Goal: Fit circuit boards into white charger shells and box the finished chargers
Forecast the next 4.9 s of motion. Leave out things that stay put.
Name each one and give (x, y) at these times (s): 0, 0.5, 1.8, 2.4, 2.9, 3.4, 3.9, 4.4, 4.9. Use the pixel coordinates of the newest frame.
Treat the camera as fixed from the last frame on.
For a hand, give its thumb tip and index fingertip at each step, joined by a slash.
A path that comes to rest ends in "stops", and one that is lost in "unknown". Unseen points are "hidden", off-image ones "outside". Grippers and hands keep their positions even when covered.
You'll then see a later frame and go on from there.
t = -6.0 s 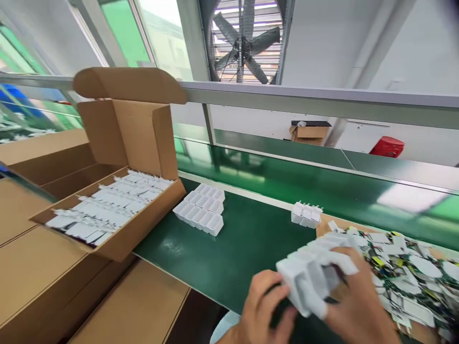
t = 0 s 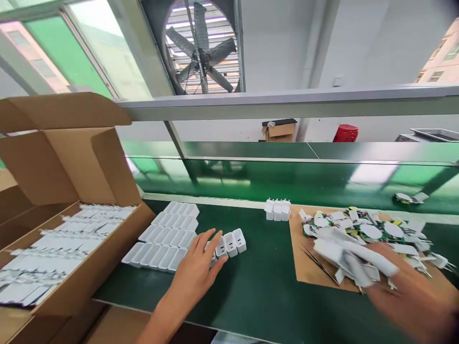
short row of white charger shells: (227, 245) (238, 241) (221, 215) (211, 221) (210, 220) (208, 219) (205, 213) stops
single white charger shell: hidden hidden hidden hidden hidden hidden (211, 227) (252, 232) (249, 236)
circuit board with white plug cap: (410, 199) (410, 199) (410, 199) (410, 199) (410, 199) (410, 199) (410, 199) (352, 192) (317, 187)
left hand: (221, 253)/(222, 233) (216, 255)/(226, 229) (209, 224)/(219, 202) (199, 208)/(205, 197) (188, 234)/(196, 226) (186, 237)/(193, 228) (209, 229)/(207, 229) (254, 238)/(253, 239) (250, 242)/(252, 224)
right hand: (351, 261)/(341, 251) (256, 237)/(254, 239) (222, 221)/(223, 211) (210, 235)/(211, 228) (211, 233)/(210, 218) (212, 235)/(210, 216) (241, 250)/(237, 231) (317, 200)/(314, 192) (311, 189)/(314, 185)

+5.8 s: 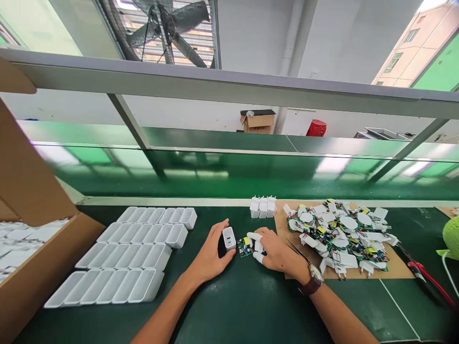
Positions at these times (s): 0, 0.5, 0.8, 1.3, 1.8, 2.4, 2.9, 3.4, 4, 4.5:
single white charger shell: (229, 238) (229, 231) (235, 236) (236, 238) (238, 240) (239, 240) (239, 240) (241, 242) (234, 237) (232, 235)
circuit board with white plug cap: (248, 247) (264, 222) (265, 219) (256, 219) (257, 219) (255, 218) (256, 215) (256, 218) (226, 231) (218, 225)
left hand: (230, 248)/(229, 221) (236, 247)/(227, 219) (236, 244)/(236, 226) (234, 245)/(237, 225) (234, 246)/(240, 227) (236, 246)/(241, 228) (236, 247)/(241, 229) (238, 249)/(243, 230) (234, 240)/(236, 220) (235, 238)/(226, 216)
right hand: (259, 252)/(248, 238) (264, 244)/(254, 225) (264, 245)/(256, 225) (263, 248)/(252, 227) (262, 250)/(250, 228) (261, 248)/(251, 228) (261, 248)/(251, 226) (259, 251)/(247, 229) (248, 251)/(238, 241) (241, 244)/(231, 242)

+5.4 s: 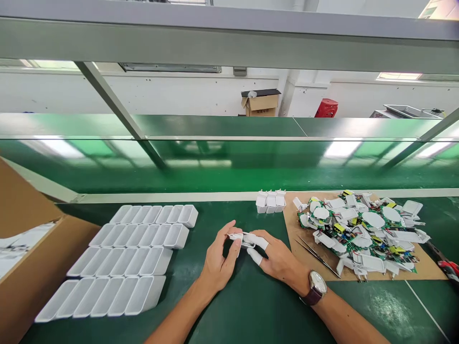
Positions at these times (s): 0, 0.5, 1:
single white charger shell: (240, 242) (241, 243) (251, 246)
circuit board with white plug cap: (240, 238) (241, 239) (251, 246)
left hand: (235, 240)/(234, 224) (238, 244)/(233, 222) (255, 260)/(239, 229)
right hand: (252, 249)/(243, 240) (253, 248)/(242, 239) (254, 241)/(246, 248)

